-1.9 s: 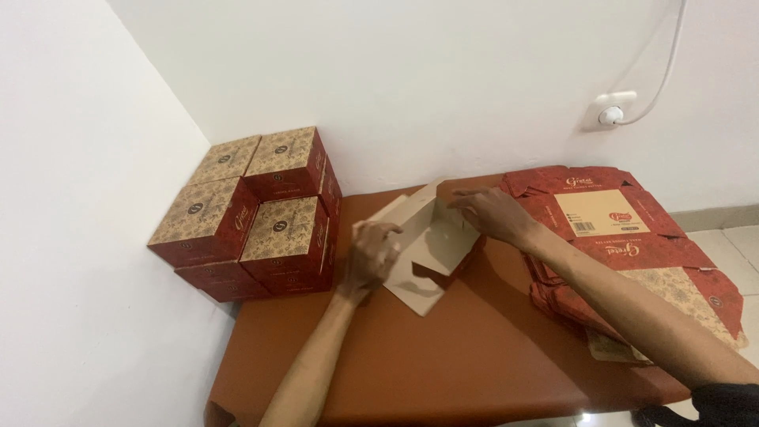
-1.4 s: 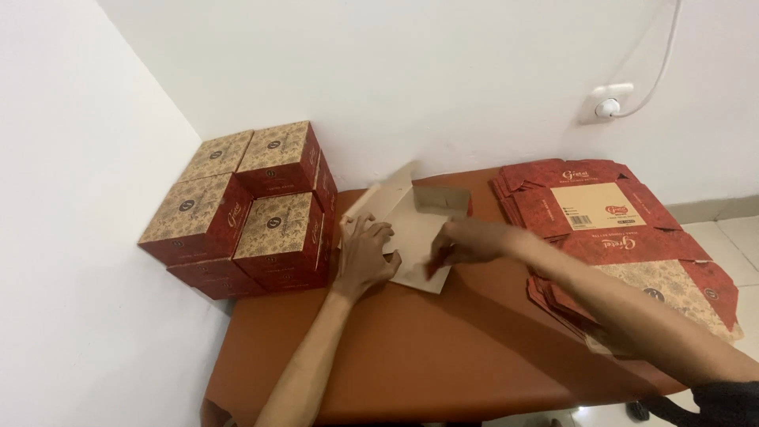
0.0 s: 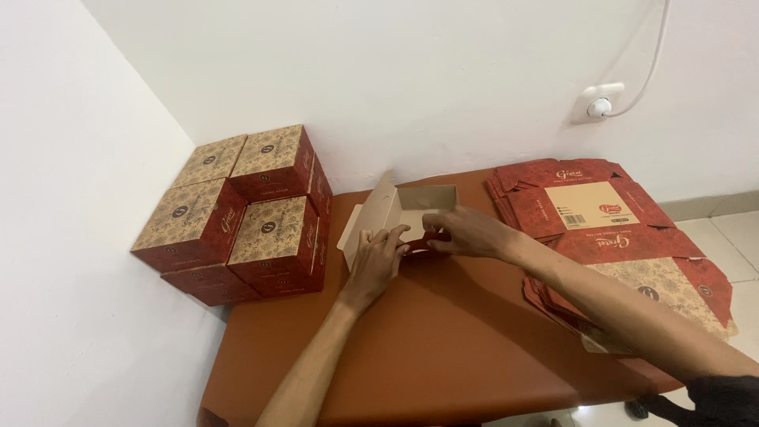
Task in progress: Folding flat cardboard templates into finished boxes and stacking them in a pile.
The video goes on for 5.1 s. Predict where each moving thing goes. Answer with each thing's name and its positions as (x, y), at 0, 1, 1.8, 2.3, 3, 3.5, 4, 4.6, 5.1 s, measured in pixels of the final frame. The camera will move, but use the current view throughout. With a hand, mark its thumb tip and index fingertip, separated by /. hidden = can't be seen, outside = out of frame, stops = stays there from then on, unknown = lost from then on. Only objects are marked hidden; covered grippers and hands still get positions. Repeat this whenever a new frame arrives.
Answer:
red and tan cardboard box: (413, 221) (412, 219) (406, 222) (408, 227) (426, 242) (421, 233) stops
left hand: (407, 244)/(408, 226) (400, 256)/(403, 250) (407, 244)/(403, 243) (387, 251)/(404, 249) (364, 231)/(375, 203) (372, 222)/(354, 199) (373, 228)/(372, 209) (377, 225)/(376, 204) (378, 231)/(374, 207)
right hand: (432, 244)/(428, 232) (438, 243)/(444, 231) (428, 255)/(437, 241) (422, 208)/(434, 214) (458, 203)/(473, 225) (464, 190)/(465, 157) (473, 194)/(464, 179) (459, 206)/(444, 183) (450, 206)/(440, 192)

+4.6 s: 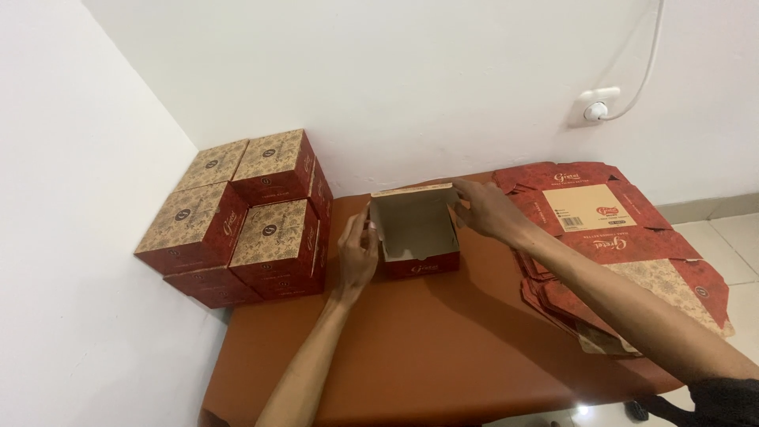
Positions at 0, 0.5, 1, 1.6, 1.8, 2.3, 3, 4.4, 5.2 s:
left hand: (374, 225)/(373, 205) (375, 231)/(372, 207) (384, 244)/(384, 216) (395, 240)/(403, 222) (399, 245)/(408, 228) (399, 249)/(408, 237) (403, 255)/(407, 236) (409, 269)/(396, 218) (411, 269)/(396, 221)
right hand: (455, 206)/(440, 184) (446, 206)/(436, 193) (453, 221)/(438, 201) (428, 234)/(415, 212) (431, 243)/(414, 228) (432, 246)/(417, 233) (438, 255)/(418, 228) (469, 194)/(459, 180) (488, 206)/(508, 175)

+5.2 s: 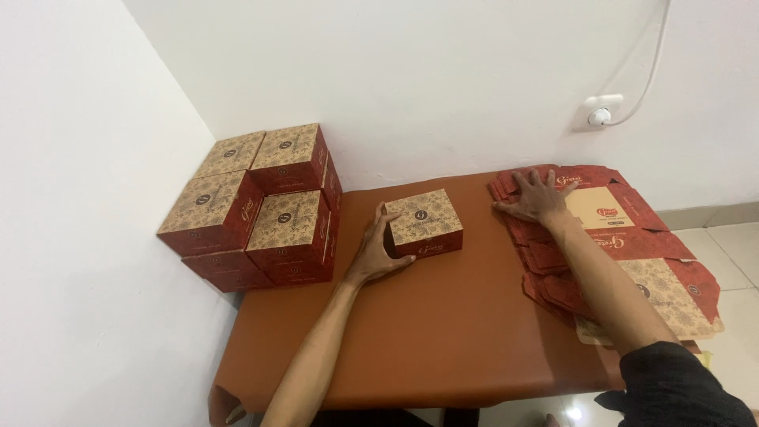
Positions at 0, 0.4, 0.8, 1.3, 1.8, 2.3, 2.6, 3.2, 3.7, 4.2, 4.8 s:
red and tan cardboard box: (423, 224) (427, 217) (295, 209) (275, 205) stops
red and tan cardboard box template: (608, 243) (608, 243) (608, 243) (608, 243) (608, 243) (608, 243) (608, 243) (608, 243) (609, 239) (618, 235) (480, 208)
left hand: (416, 260)/(402, 213) (430, 255)/(405, 207) (333, 235)/(276, 210) (328, 233)/(245, 211) (394, 350)/(362, 311) (380, 333)/(366, 301) (428, 411)/(436, 408) (441, 411)/(460, 390) (418, 242)/(416, 223) (412, 249)/(412, 235) (411, 234)/(416, 226)
right hand: (492, 202)/(513, 172) (493, 202)/(509, 176) (494, 199)/(507, 173) (492, 198)/(504, 173) (493, 203)/(506, 173) (494, 192)/(508, 168) (537, 172)/(544, 155) (508, 191)/(543, 177) (503, 189)/(538, 180) (523, 164)/(530, 164) (479, 119)/(477, 129)

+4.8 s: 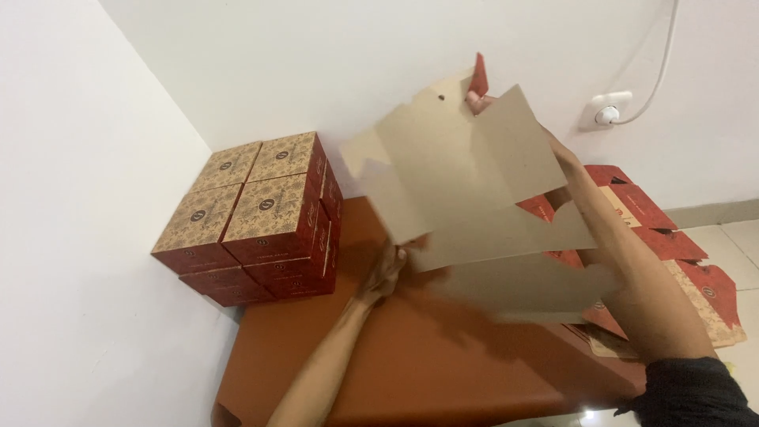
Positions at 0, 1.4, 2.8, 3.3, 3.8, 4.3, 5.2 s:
red and tan cardboard box template: (480, 219) (426, 211) stops
left hand: (412, 243)/(417, 233) (398, 241)/(372, 209) (423, 270)/(413, 240) (420, 276)/(433, 250) (376, 238)/(365, 233) (408, 259)/(411, 251) (391, 251)/(403, 221)
right hand: (479, 124)/(477, 134) (469, 186)/(464, 156) (446, 249)/(439, 254) (460, 265)/(441, 250) (459, 266)/(438, 249) (457, 266)/(439, 249) (447, 258)/(438, 248)

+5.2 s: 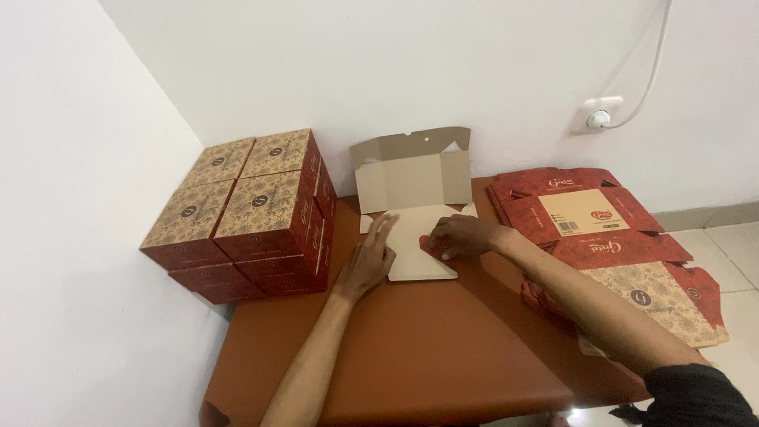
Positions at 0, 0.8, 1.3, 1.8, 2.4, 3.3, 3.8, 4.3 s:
red and tan cardboard box template: (416, 210) (416, 208) (417, 210) (416, 210) (416, 226) (420, 232) stops
left hand: (385, 251)/(398, 221) (418, 269)/(420, 258) (422, 267)/(417, 239) (416, 256)/(415, 243) (423, 272)/(420, 267) (417, 273)/(440, 266) (393, 247)/(378, 225) (417, 263)/(412, 242)
right hand: (441, 258)/(432, 249) (435, 264)/(421, 240) (437, 276)/(424, 241) (432, 256)/(441, 238) (460, 212)/(466, 216) (448, 238)/(441, 238) (447, 237)/(440, 234) (450, 242)/(437, 228)

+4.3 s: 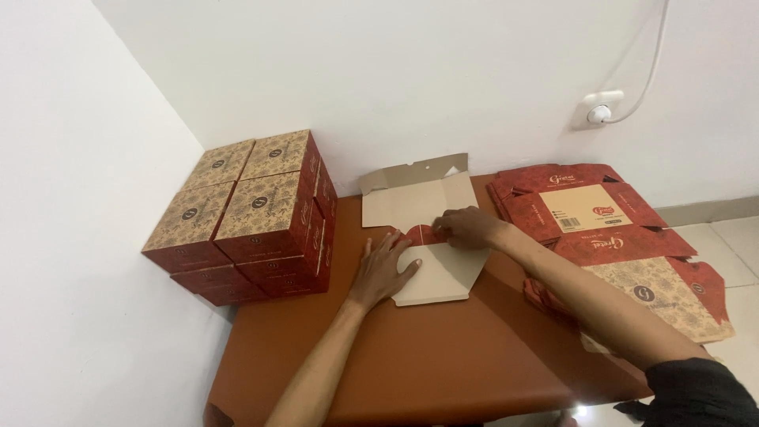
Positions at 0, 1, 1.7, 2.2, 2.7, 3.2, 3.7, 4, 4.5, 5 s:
red and tan cardboard box template: (420, 230) (419, 232) (415, 214) (423, 223) (420, 238) (417, 241) (417, 242) (417, 242) (418, 232) (420, 239)
left hand: (418, 262)/(413, 241) (420, 297)/(416, 276) (391, 228)/(377, 222) (387, 230)/(363, 206) (386, 244)/(378, 230) (398, 250)/(379, 237) (398, 251)/(373, 227) (399, 251)/(370, 225) (389, 240)/(373, 218) (389, 252)/(390, 245)
right hand: (451, 241)/(438, 227) (460, 237)/(464, 227) (444, 239)/(442, 238) (452, 204)/(451, 180) (441, 224)/(446, 205) (436, 233)/(440, 215) (437, 234)/(440, 217) (437, 240)/(440, 218) (441, 233)/(448, 194) (465, 245)/(452, 242)

